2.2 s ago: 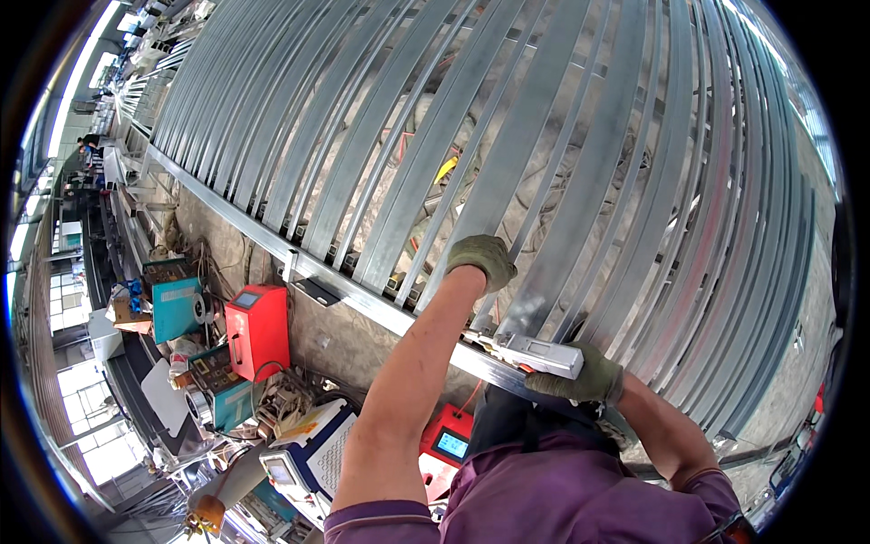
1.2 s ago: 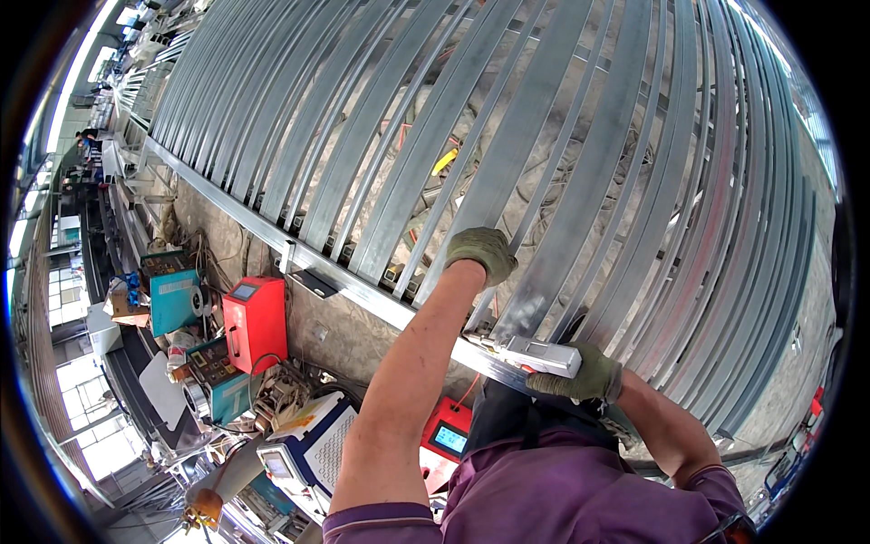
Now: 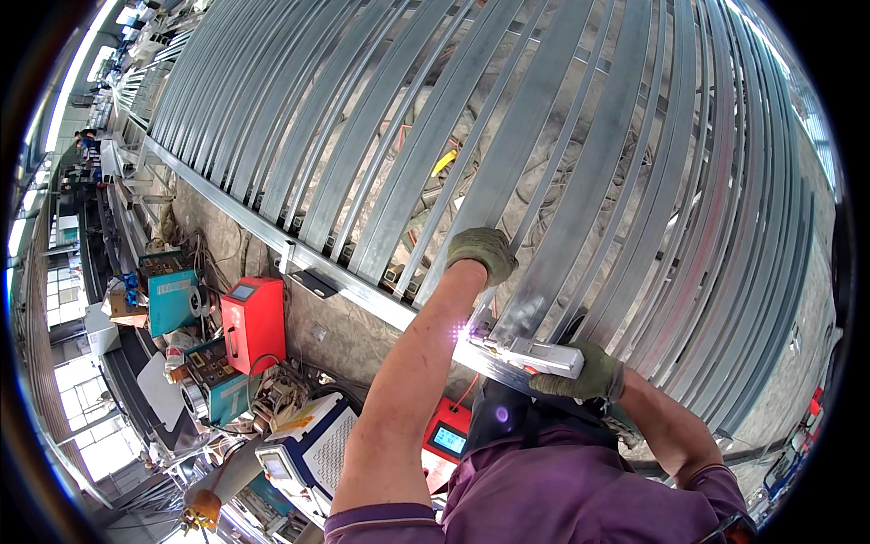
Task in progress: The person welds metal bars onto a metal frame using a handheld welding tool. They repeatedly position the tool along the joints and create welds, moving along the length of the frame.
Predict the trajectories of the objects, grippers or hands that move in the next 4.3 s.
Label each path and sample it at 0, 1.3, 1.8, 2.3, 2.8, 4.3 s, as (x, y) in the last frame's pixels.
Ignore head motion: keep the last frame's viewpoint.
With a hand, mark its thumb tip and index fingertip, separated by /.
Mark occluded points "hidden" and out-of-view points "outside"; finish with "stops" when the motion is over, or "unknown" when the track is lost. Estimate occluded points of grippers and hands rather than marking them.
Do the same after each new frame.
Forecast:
silver handheld welding gun: (544, 356) (551, 363) (578, 368) (607, 385) (592, 393) (527, 375)
left hand: (516, 261)/(492, 257) (516, 259)/(492, 256) (510, 259)/(492, 259) (410, 348)/(401, 342) (433, 286)/(412, 271) (516, 287)/(449, 231)
right hand: (537, 389)/(538, 370) (541, 394)/(545, 374) (565, 401)/(566, 375) (596, 417)/(596, 391) (579, 422)/(583, 397) (518, 403)/(527, 381)

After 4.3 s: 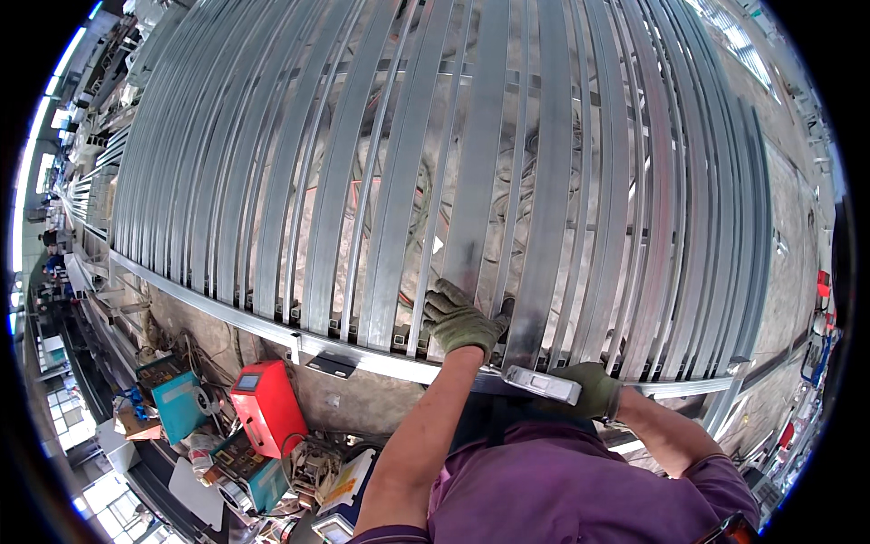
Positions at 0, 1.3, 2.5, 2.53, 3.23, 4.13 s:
silver handheld welding gun: (542, 385) (504, 351) (508, 356) (508, 356) (515, 356) (522, 355)
left hand: (508, 312)/(434, 282) (390, 312)/(350, 292) (382, 307)/(342, 298) (382, 307)/(342, 298) unknown
right hand: (543, 410)/(544, 389) (506, 382)/(500, 361) (509, 384)/(509, 366) (509, 384)/(509, 366) (516, 386)/(515, 365) (523, 387)/(519, 363)

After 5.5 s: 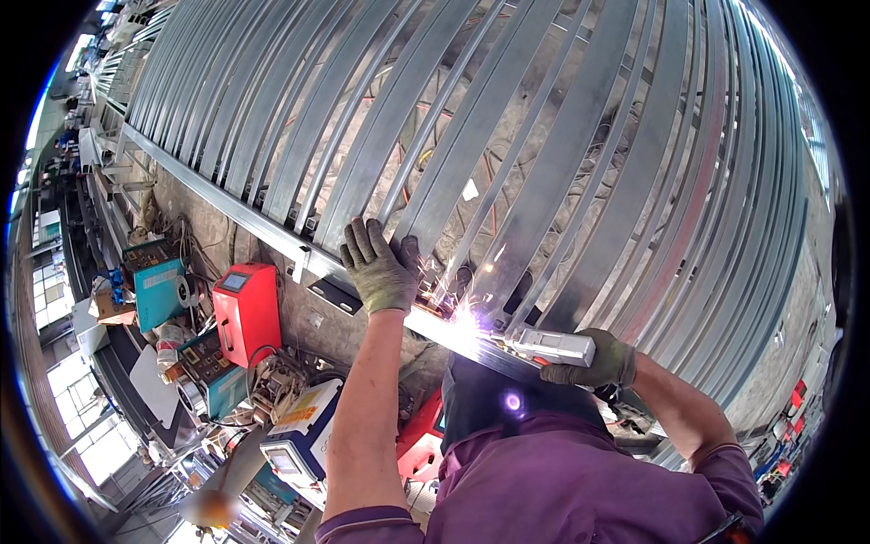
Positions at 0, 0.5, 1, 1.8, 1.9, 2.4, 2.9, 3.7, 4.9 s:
silver handheld welding gun: (555, 347) (558, 348) (562, 351) (566, 353) (566, 353) (570, 359) (554, 366) (506, 336) (511, 337)
left hand: (410, 240)/(370, 220) (411, 240)/(370, 220) (411, 240)/(370, 220) (410, 240)/(370, 219) (410, 241)/(370, 219) (411, 240)/(369, 220) (465, 221)/(441, 211) (485, 230)/(464, 228) (486, 229)/(462, 225)
right hand: (547, 383)/(543, 349) (550, 383)/(548, 354) (555, 384)/(554, 360) (559, 388)/(559, 362) (559, 389)/(559, 361) (562, 394)/(564, 369) (540, 402)/(544, 371) (496, 375)/(504, 347) (501, 373)/(508, 349)

